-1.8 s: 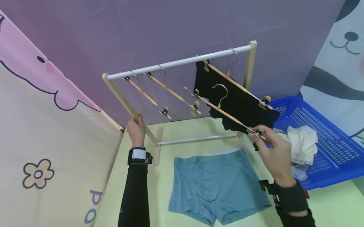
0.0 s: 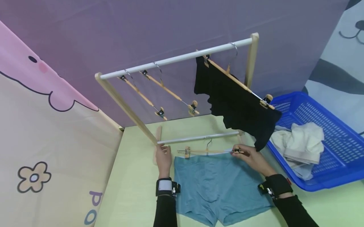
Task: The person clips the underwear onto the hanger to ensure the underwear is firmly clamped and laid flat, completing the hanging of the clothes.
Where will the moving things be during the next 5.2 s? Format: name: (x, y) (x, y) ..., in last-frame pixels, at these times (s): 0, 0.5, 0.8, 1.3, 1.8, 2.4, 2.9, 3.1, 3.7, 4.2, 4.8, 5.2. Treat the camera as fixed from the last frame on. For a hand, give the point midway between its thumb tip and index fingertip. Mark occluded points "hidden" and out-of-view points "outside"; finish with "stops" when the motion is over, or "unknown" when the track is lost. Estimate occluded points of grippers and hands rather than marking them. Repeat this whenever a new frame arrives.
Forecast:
left hand: (167, 144) (182, 147) (189, 144) (229, 141) (236, 145) (238, 140) (238, 138) (237, 136) (238, 138) (225, 138) (186, 154) (184, 159)
right hand: (234, 153) (231, 148) (232, 148) (232, 146) (234, 149) (242, 149) (241, 147) (241, 146) (241, 143) (243, 144) (213, 146) (190, 153)

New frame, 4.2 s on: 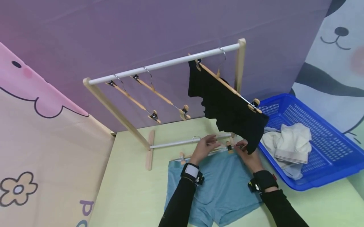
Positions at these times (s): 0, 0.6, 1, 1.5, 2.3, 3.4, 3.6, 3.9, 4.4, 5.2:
wooden clip hanger: (208, 152) (202, 154) (207, 153) (204, 153) (208, 152) (208, 151) (208, 151) (208, 150) (210, 152) (198, 154)
left hand: (218, 140) (179, 157) (177, 163) (175, 163) (178, 162) (179, 159) stops
right hand: (235, 145) (206, 149) (183, 157) (179, 158) (182, 156) (179, 155) (178, 154) (180, 154) (182, 153) (193, 150)

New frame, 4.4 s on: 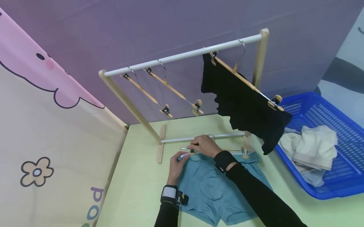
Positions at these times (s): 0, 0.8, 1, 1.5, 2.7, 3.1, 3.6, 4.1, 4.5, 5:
wooden clip hanger: (222, 151) (209, 152) (213, 152) (215, 151) (214, 154) (211, 154) (212, 146) (219, 121) (219, 94) (209, 86)
teal boxer shorts: (217, 187) (217, 188) (217, 188) (218, 187) (217, 187) (215, 188) (211, 177) (221, 141) (224, 119) (218, 112)
left hand: (190, 153) (188, 153) (187, 153) (172, 146) (147, 115) stops
right hand: (192, 149) (204, 147) (229, 150) (247, 155) (243, 158) (235, 156) (236, 153) (248, 137) (254, 118) (239, 104)

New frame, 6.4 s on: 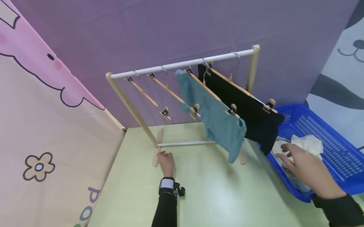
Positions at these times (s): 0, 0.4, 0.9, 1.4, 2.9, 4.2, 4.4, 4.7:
cream white boxer shorts: (301, 147) (301, 147) (295, 150) (290, 153) (262, 178) (212, 193) (210, 193) (207, 190)
left hand: (168, 152) (209, 161) (266, 171) (289, 178) (252, 174) (184, 169) (198, 180) (195, 182)
right hand: (278, 153) (293, 156) unknown

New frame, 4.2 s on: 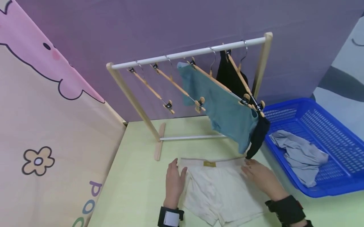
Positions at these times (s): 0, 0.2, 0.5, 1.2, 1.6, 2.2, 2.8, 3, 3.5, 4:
cream white boxer shorts: (219, 190) (216, 190) (213, 187) (209, 187) stops
wooden clip hanger: (176, 84) (176, 84) (176, 84) (176, 84) (176, 84) (176, 84) (174, 85) (174, 85) (178, 80) (198, 110)
left hand: (187, 165) (201, 175) (198, 177) (150, 133) (141, 105) (143, 106) stops
right hand: (243, 164) (230, 172) (230, 174) (227, 171) (227, 171) (214, 158) (192, 104) (191, 101) (201, 103) (218, 132)

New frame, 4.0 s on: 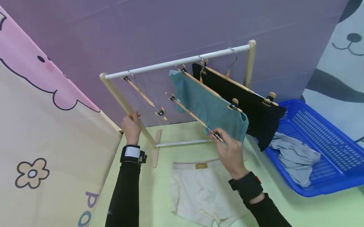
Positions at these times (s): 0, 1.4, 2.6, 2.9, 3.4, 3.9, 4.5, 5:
wooden clip hanger: (192, 115) (200, 156) (204, 161) (202, 158) (202, 154) (202, 156) (199, 156) (197, 150)
left hand: (139, 113) (177, 154) (195, 164) (194, 163) (196, 159) (193, 156) (181, 161) (180, 151)
right hand: (212, 135) (220, 161) (223, 156) (221, 151) (223, 149) stops

